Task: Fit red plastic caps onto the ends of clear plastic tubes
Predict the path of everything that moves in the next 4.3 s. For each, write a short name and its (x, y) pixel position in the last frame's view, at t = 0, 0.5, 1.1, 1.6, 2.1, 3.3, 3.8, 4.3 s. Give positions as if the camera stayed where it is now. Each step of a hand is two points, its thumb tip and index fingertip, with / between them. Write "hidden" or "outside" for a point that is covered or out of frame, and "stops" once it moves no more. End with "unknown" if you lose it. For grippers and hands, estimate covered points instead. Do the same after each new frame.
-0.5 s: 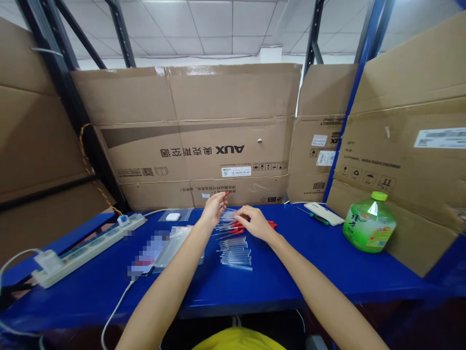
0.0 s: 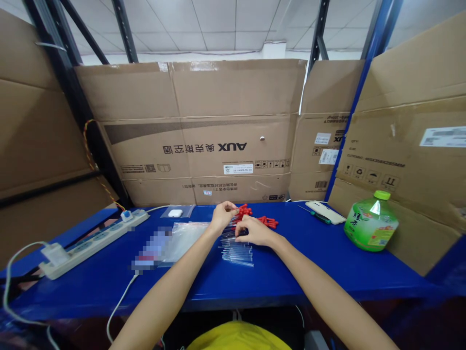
red plastic cap: (237, 209) (245, 211) (260, 213) hidden hidden hidden hidden hidden
red plastic cap: hidden hidden hidden hidden (249, 211) (241, 205) (170, 175) (227, 197)
clear plastic tube: hidden hidden hidden hidden hidden hidden (265, 194) (236, 216)
left hand: (240, 211)/(236, 209) (248, 213)/(243, 214) (243, 230)/(243, 229) (243, 229)/(244, 227) (246, 219)/(247, 216) (240, 200)/(232, 211) (172, 171)/(178, 186) (231, 198)/(230, 198)
right hand: (237, 241)/(238, 236) (247, 216)/(247, 216) (263, 209)/(262, 211) (259, 216)/(262, 218) (251, 208)/(250, 210) (244, 211)/(247, 213) (267, 201)/(268, 206) (241, 217)/(239, 219)

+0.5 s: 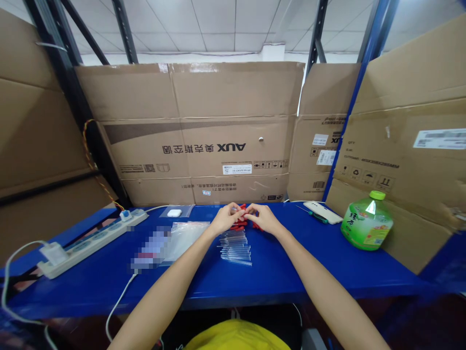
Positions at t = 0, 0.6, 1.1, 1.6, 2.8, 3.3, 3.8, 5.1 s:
red plastic cap: (243, 211) (258, 213) hidden hidden hidden hidden hidden hidden
red plastic cap: hidden hidden hidden (248, 211) (240, 205) (170, 175) (226, 197) (260, 205)
clear plastic tube: hidden hidden hidden hidden hidden (263, 195) (235, 216) hidden
left hand: (247, 213)/(242, 214) (241, 230)/(242, 229) (242, 229)/(243, 227) (245, 218)/(245, 216) (239, 199)/(231, 211) (171, 171)/(177, 186) (230, 198)/(229, 198) (237, 222)/(237, 222)
right hand: (245, 216)/(246, 216) (261, 209)/(260, 211) (258, 216)/(260, 218) (250, 207)/(249, 210) (243, 210)/(246, 213) (266, 201)/(266, 206) (240, 217)/(238, 218) (261, 206)/(262, 206)

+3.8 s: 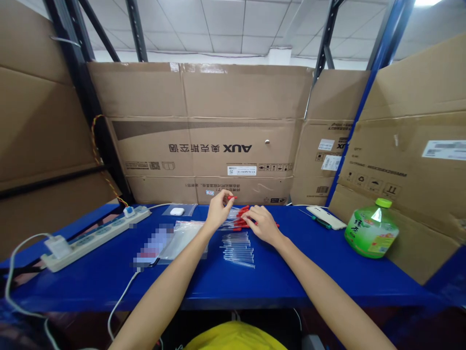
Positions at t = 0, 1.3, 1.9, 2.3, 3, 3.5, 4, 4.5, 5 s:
red plastic cap: (231, 197) (264, 207) (270, 220) hidden hidden hidden hidden hidden hidden
left hand: (234, 199)/(233, 199) (241, 223)/(241, 223) (234, 231)/(237, 230) (233, 231)/(239, 228) (243, 215)/(239, 217) (229, 198)/(220, 209) (244, 209)/(238, 216) (241, 218)/(243, 219) (244, 223)/(245, 223)
right hand: (244, 218)/(242, 220) (265, 208)/(266, 208) (270, 219)/(271, 219) (270, 212)/(271, 216) (246, 216)/(246, 219) (254, 213)/(254, 220) (250, 210)/(249, 203) (246, 216)/(248, 219) (247, 221)/(250, 223)

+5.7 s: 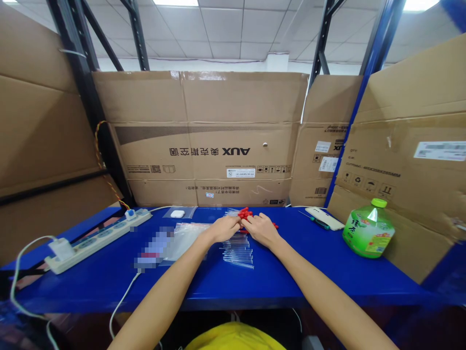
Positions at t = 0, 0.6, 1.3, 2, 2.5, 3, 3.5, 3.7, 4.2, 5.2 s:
red plastic cap: hidden hidden (242, 216) (243, 216) (243, 211) (245, 207) (191, 174) (224, 189) (225, 193) (245, 209)
clear plastic tube: hidden hidden hidden hidden hidden (249, 211) (266, 193) (251, 208) (232, 217) hidden
left hand: (239, 225)/(245, 225) (240, 222)/(246, 222) (241, 220)/(243, 224) (239, 219)/(245, 222) (243, 212)/(236, 223) (243, 203)/(235, 216) (198, 173)/(198, 184) (227, 189)/(226, 193) (228, 188)/(224, 191) (248, 214)/(242, 213)
right hand: (247, 224)/(245, 224) (248, 225)/(245, 224) (245, 221)/(248, 222) (248, 220)/(251, 221) (248, 216)/(253, 220) (249, 211)/(255, 217) (275, 202)/(278, 208) (256, 211)/(259, 215) (233, 215)/(235, 215) (244, 214)/(244, 209)

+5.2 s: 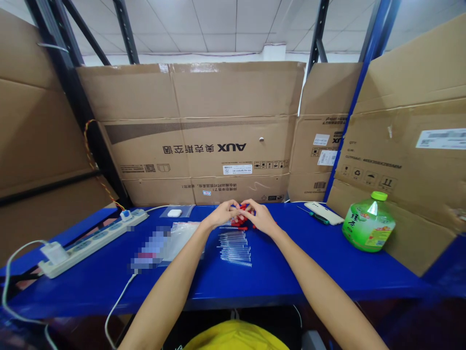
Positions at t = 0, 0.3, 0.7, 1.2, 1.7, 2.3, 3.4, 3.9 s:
red plastic cap: (242, 207) (253, 206) (266, 211) hidden hidden hidden hidden hidden
red plastic cap: hidden hidden hidden (247, 210) (243, 206) (237, 207) (230, 184) (234, 205)
clear plastic tube: hidden hidden hidden hidden hidden (242, 208) (240, 204) (233, 232)
left hand: (246, 212)/(240, 211) (247, 219)/(244, 217) (247, 231)/(247, 229) (250, 210)/(248, 209) (243, 204)/(243, 205) (237, 203)/(228, 213) (227, 183)/(227, 188) (231, 206)/(232, 205)
right hand: (241, 212)/(241, 206) (253, 208)/(254, 208) (266, 212)/(271, 214) (260, 201)/(260, 205) (244, 210)/(244, 212) (241, 213)/(244, 215) (245, 208)/(244, 208) (233, 232)/(235, 230)

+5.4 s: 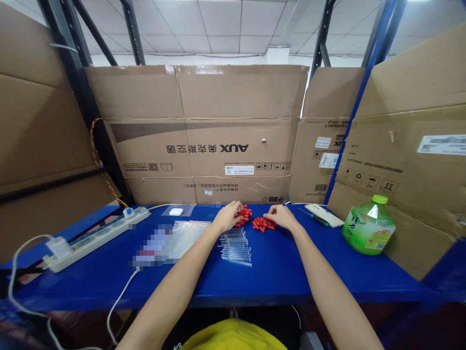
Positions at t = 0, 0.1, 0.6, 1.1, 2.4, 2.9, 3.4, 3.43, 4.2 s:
left hand: (241, 218)/(242, 213) (241, 218)/(242, 213) (238, 216)/(241, 213) (242, 211)/(245, 209) (244, 198)/(232, 212) (243, 195)/(230, 208) (241, 189)/(230, 204) (241, 189)/(230, 204) (244, 209)/(244, 210)
right hand: (264, 216)/(269, 218) (264, 215)/(269, 218) (258, 208)/(262, 214) (253, 210)/(255, 214) (244, 212)/(247, 214) (247, 212)/(248, 213) (246, 209)/(249, 213) (250, 208)/(252, 212) (247, 213)/(249, 215)

